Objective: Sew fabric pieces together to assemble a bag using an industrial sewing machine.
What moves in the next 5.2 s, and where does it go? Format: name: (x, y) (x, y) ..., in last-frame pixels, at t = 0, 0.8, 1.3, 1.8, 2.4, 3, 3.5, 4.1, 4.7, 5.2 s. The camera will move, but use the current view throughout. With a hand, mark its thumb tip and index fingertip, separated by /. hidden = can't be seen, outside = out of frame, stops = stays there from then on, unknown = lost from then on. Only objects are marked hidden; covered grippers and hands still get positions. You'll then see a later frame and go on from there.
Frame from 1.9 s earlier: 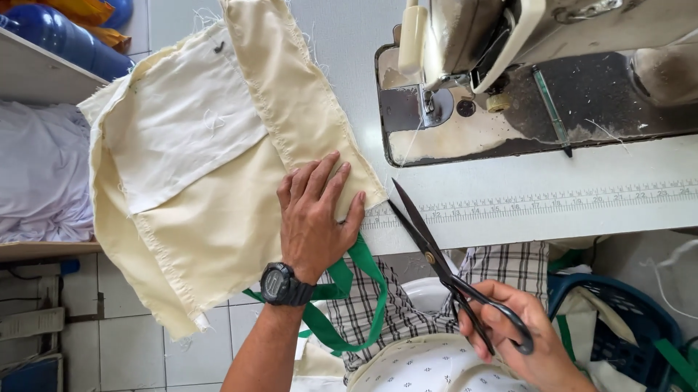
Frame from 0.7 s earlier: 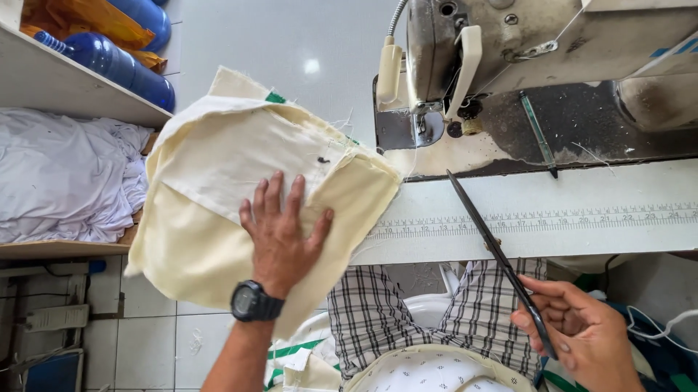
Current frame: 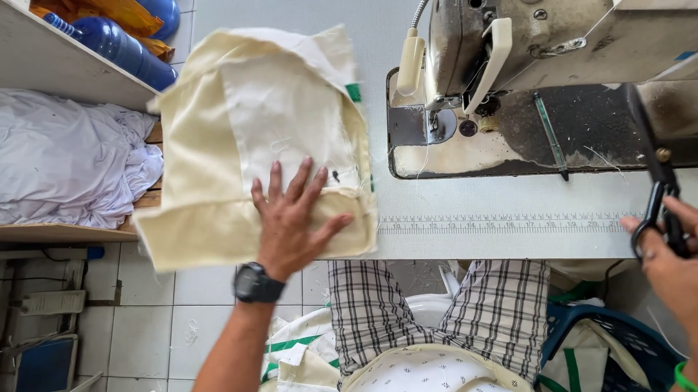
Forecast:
cream fabric bag with green handles: (267, 152) (270, 128) (268, 140) (263, 152) (266, 156) (220, 191) (175, 224) (320, 158) (330, 172) (338, 168)
black tailor's scissors: (662, 180) (648, 166) (652, 155) stops
left hand: (350, 222)/(325, 167) (320, 230)/(301, 204) (311, 245)/(289, 220) (290, 285)/(273, 265) (268, 292)/(267, 269) (94, 319)/(67, 350) unknown
right hand: (625, 225)/(659, 197) (648, 211)/(655, 176) (518, 217)/(531, 175) (411, 203)/(408, 172) (388, 156)/(359, 148) (345, 191)/(345, 180) (307, 341)/(313, 322) (407, 222)/(408, 214) (409, 232)/(418, 227) (416, 224)/(426, 224)

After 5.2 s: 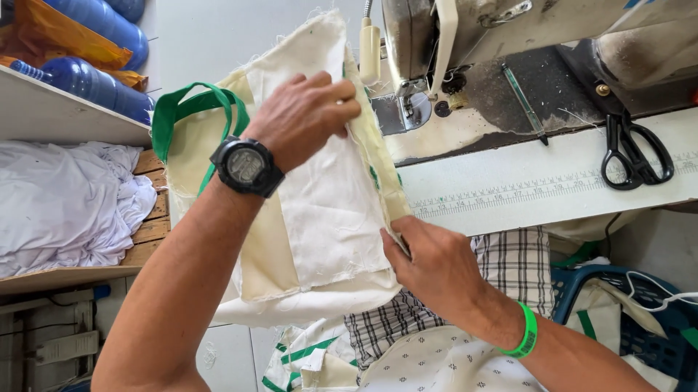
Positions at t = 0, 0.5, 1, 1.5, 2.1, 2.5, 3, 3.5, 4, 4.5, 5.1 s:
cream fabric bag with green handles: (294, 191) (287, 195) (284, 199) (272, 200) (301, 221) (285, 216) (281, 209) (266, 199) (275, 198) (280, 198) (277, 192)
left hand: (344, 131)/(344, 123) (304, 144)/(307, 150) (296, 143)/(300, 153) (303, 144)/(297, 143) (341, 149)/(334, 135) (339, 139)/(318, 138) (373, 142)/(366, 127) (309, 137)/(315, 134) (311, 134)/(312, 133) (351, 141)/(353, 114) (388, 182)/(378, 161)
right hand: (382, 234)/(392, 233) (382, 243)/(374, 236) (368, 247)/(373, 235) (353, 190)/(354, 176) (387, 189)/(389, 189) (365, 203)/(367, 197) (389, 199)/(395, 175) (358, 230)/(356, 207) (341, 215)/(329, 205) (390, 217)/(396, 198) (401, 223)/(397, 194)

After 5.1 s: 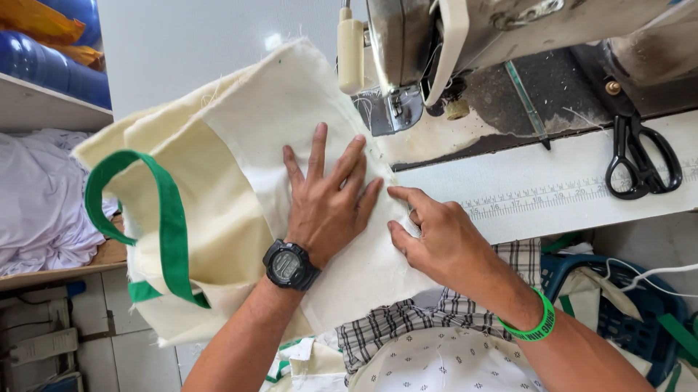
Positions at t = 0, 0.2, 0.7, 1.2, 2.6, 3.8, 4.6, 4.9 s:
cream fabric bag with green handles: (256, 196) (257, 191) (253, 180) (257, 157) stops
left hand: (379, 183)/(367, 158) (384, 191)/(371, 157) (393, 193)/(373, 124) (404, 152)/(389, 88) (397, 147)/(378, 74) (398, 149)/(376, 74) (396, 151)/(386, 85) (398, 151)/(387, 86)
right hand: (394, 228)/(389, 196) (393, 230)/(389, 199) (393, 236)/(395, 190) (402, 201)/(409, 166) (429, 123)/(402, 115) (413, 107)/(399, 99) (406, 113)/(419, 117) (405, 109)/(420, 113)

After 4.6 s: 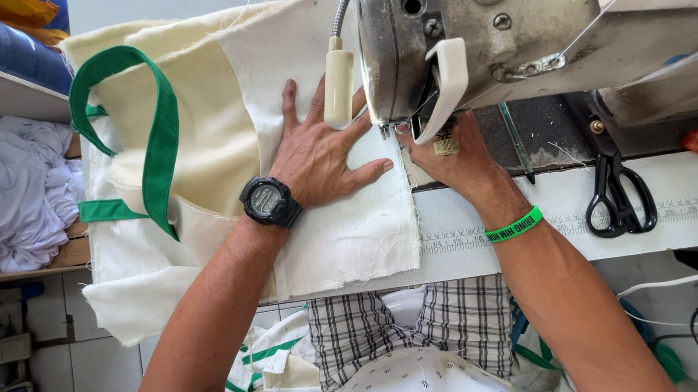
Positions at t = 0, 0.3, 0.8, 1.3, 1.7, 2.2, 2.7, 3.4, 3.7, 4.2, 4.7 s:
cream fabric bag with green handles: (240, 163) (243, 160) (245, 160) (242, 150) (242, 159) (252, 150) (257, 151) (245, 174) (252, 165) (256, 159) (248, 167)
left hand: (389, 163)/(382, 96) (392, 163)/(384, 96) (388, 152)/(383, 88) (388, 152)/(380, 94) (389, 163)/(377, 116) (394, 160)/(377, 93) (363, 247)/(371, 230) (330, 170)/(336, 162) (312, 258)/(314, 252) (348, 281)/(340, 251) (329, 239)/(300, 236)
right hand: (400, 124)/(413, 129) (399, 120)/(414, 125) (661, 128)/outside unknown

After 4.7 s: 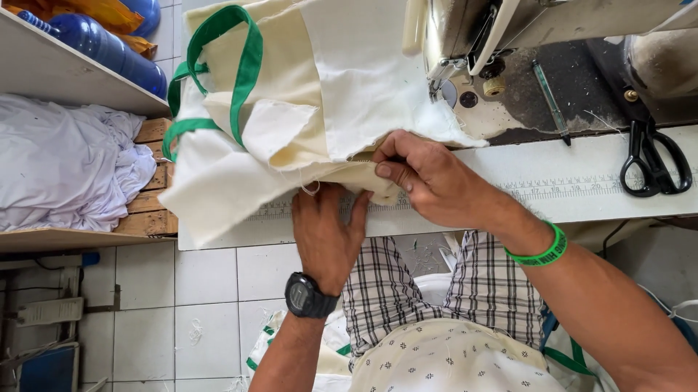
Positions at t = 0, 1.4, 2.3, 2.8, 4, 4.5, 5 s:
cream fabric bag with green handles: (305, 114) (341, 138) (332, 124) (330, 120) (331, 132) (330, 126) (341, 131)
left hand: (366, 194)/(341, 189) (445, 303)/(439, 275) (410, 200)/(401, 186) (397, 186)/(408, 172) (367, 196)/(377, 193) (358, 199)/(365, 201) (407, 240)/(412, 246)
right hand: (385, 161)/(378, 167) (458, 206)/(437, 209) (438, 217)/(438, 217) (441, 220)/(440, 219) (452, 225)/(448, 223) (456, 223)/(454, 218) (456, 230)/(454, 226)

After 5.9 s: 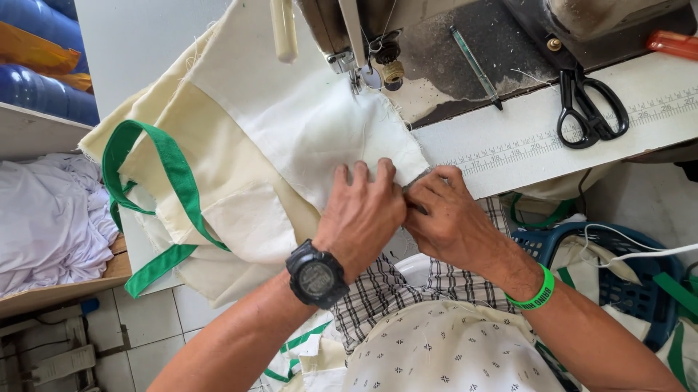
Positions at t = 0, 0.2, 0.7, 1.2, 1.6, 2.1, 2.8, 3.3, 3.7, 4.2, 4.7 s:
cream fabric bag with green handles: (256, 152) (247, 150) (243, 157) (246, 157) (242, 150) (239, 154) stops
left hand: (373, 210)/(380, 192) (328, 179)/(338, 163) (365, 214)/(372, 185) (345, 192)/(357, 176) (321, 191)/(337, 179) (365, 203)/(368, 194) (372, 200)/(374, 196) (372, 207)/(376, 203) (369, 192)/(369, 192) (370, 203)/(377, 200) (368, 211)/(378, 202)
right hand: (400, 214)/(398, 215) (401, 215)/(394, 213) (395, 220)/(388, 215) (390, 221)/(386, 216) (394, 221)/(388, 216) (392, 223)/(382, 216) (389, 222)/(378, 215) stops

